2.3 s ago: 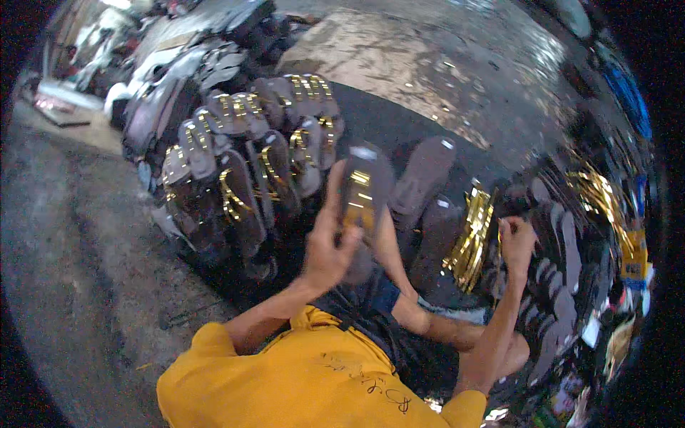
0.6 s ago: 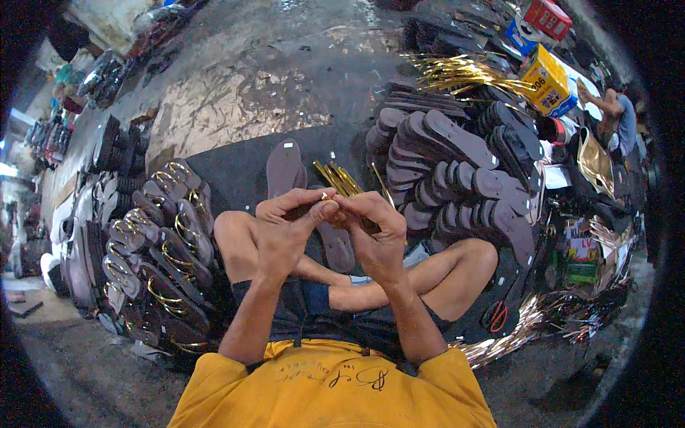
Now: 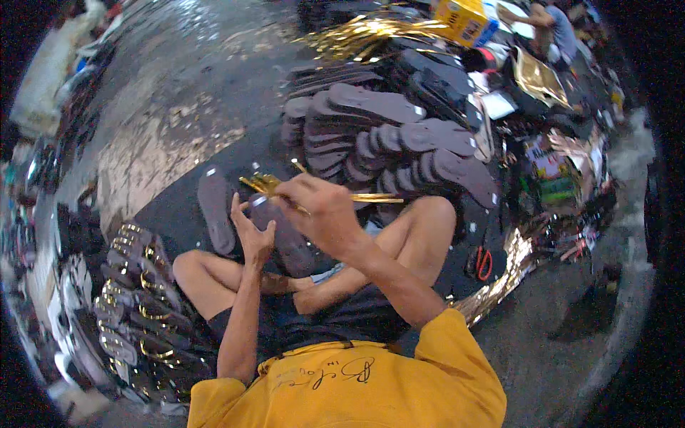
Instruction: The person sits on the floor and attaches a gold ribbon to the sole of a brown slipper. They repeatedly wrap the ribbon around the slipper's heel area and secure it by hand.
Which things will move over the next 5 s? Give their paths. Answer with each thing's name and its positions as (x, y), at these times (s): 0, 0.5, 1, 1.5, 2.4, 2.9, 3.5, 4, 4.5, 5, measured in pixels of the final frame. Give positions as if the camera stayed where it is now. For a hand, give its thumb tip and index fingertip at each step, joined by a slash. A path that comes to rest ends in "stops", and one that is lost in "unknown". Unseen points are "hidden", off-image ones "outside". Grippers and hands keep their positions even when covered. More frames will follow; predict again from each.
brown slipper sole with white sticker: (285, 235) (257, 214) (272, 214) (268, 210) (253, 207) (235, 179) (237, 166) (236, 172) (240, 168) (233, 160)
gold ribbon strap: (348, 198) (291, 217) (322, 231) (327, 220) (335, 199) (269, 149) (274, 157) (267, 152) (276, 159) (267, 153)
left hand: (275, 220)/(238, 197) (260, 228)/(246, 202) (267, 230)/(255, 201) (263, 228)/(254, 200) (254, 253)/(240, 216) (252, 219)/(243, 209) (255, 211)/(249, 200) (255, 215)/(248, 199) (260, 211)/(248, 197) (255, 203)/(247, 191)
right hand: (282, 197)/(287, 188) (272, 215)/(276, 204) (280, 218)/(277, 206) (283, 221)/(275, 209) (304, 191)/(296, 180) (287, 197)/(283, 189) (274, 209)/(275, 192) (266, 200)/(272, 196) (272, 191)/(279, 192) (270, 188)/(281, 189)

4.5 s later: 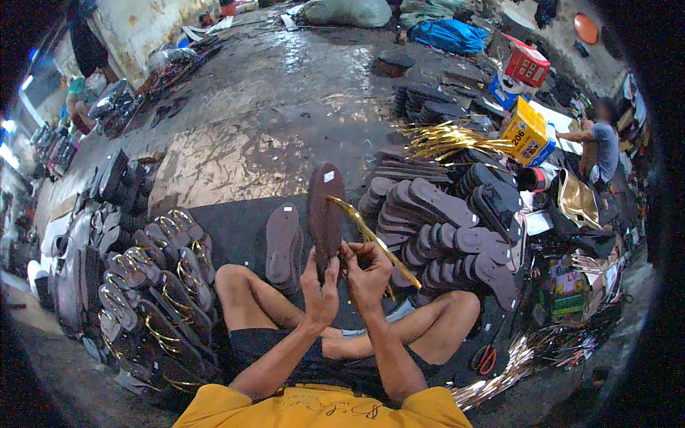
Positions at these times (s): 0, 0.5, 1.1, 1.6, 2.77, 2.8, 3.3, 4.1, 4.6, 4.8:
brown slipper sole with white sticker: (325, 217) (321, 209) (311, 214) (317, 208) (323, 244) (322, 244) (319, 255) (379, 283) (330, 294) (173, 307)
gold ribbon strap: (360, 223) (353, 215) (338, 224) (354, 212) (334, 268) (335, 269) (339, 255) (379, 278) (343, 288) (161, 296)
left hand: (333, 258)/(324, 243) (332, 250)/(327, 238) (318, 250)/(314, 239) (321, 250)/(316, 241) (313, 251)/(302, 238) (314, 252)/(304, 240) (324, 266)/(313, 252) (339, 306)/(343, 299) (335, 316)/(321, 296) (197, 318)/(166, 314)
right hand: (345, 246)/(350, 249) (344, 244)/(352, 247) (339, 255)/(346, 252) (343, 245)/(346, 241) (348, 256)/(351, 239) (347, 257)/(349, 241) (342, 257)/(340, 240) (390, 250)/(387, 238) (352, 265)/(353, 231) (339, 246)/(346, 241)

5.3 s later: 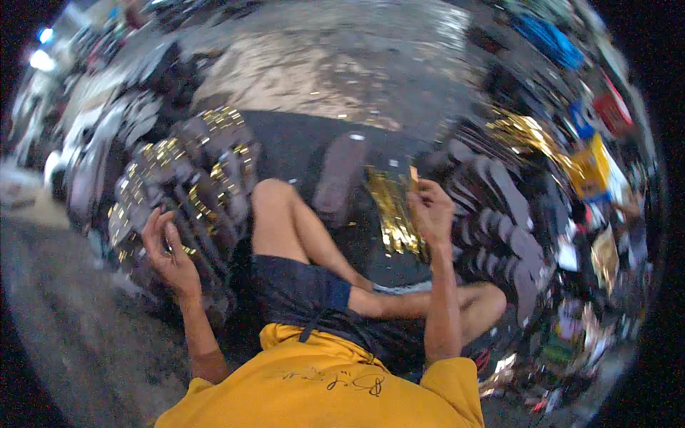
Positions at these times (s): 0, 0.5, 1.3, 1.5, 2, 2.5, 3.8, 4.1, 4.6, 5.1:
brown slipper sole with white sticker: (188, 247) (175, 276) stops
brown slipper sole with white sticker: (340, 174) (340, 174) (338, 173) (349, 165) (394, 199) (398, 207) (381, 196) (382, 171) (376, 167) (384, 172)
gold ribbon strap: (189, 235) (180, 269) stops
gold ribbon strap: (415, 193) (459, 207) (488, 242) (488, 245) (440, 222) (424, 224) (430, 199) (434, 169) (435, 159) (435, 161)
left hand: (178, 224)/(164, 210) (407, 204)/(406, 195) (347, 157)/(330, 126) (357, 159)/(344, 130) (383, 212)/(388, 189) (382, 222)/(399, 191) (352, 237)/(362, 190) (372, 213)/(361, 190) (363, 203)/(360, 190) (369, 205)/(366, 191)
right hand: (411, 196)/(415, 188) (435, 220)/(437, 210) (406, 203)/(416, 200) (416, 203)/(426, 200) (408, 205)/(416, 199) (399, 225)/(405, 209) (428, 213)/(427, 196) (411, 214)/(414, 205) (394, 214)/(401, 202) (391, 213)/(398, 204)

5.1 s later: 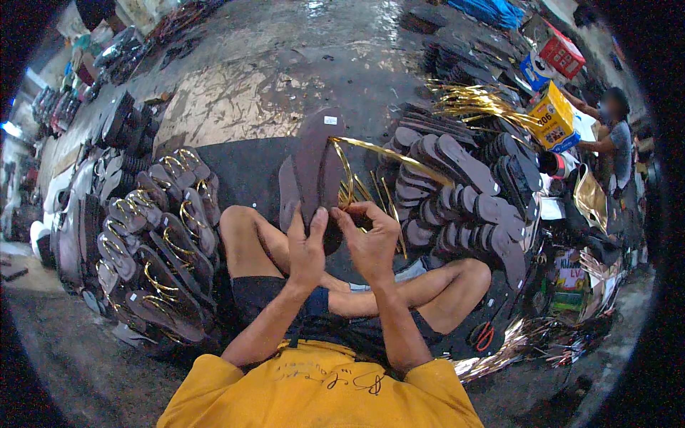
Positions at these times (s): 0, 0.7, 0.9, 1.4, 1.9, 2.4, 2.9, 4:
brown slipper sole with white sticker: (320, 177) (324, 187) (325, 191) (325, 206) (303, 204) (149, 295) (170, 299) (170, 299)
gold ribbon strap: (362, 153) (338, 200) (341, 222) (343, 218) (321, 208) (146, 291) (162, 298) (162, 298)
gold ribbon strap: hidden hidden hidden hidden hidden (355, 197) (372, 209) (404, 236)
left hand: (320, 211)/(317, 199) (292, 208)/(282, 184) (313, 192)/(298, 181) (325, 212)/(314, 193) (278, 209)/(263, 196) (189, 307)/(190, 304) (273, 239)/(268, 222) (332, 197)/(333, 193)
right hand: (343, 214)/(349, 204) (391, 214)/(393, 199) (374, 196)/(371, 193) (348, 206)/(349, 194) (351, 214)/(370, 187) (361, 200)/(365, 187) (367, 200)/(370, 191) (355, 216)/(358, 204)

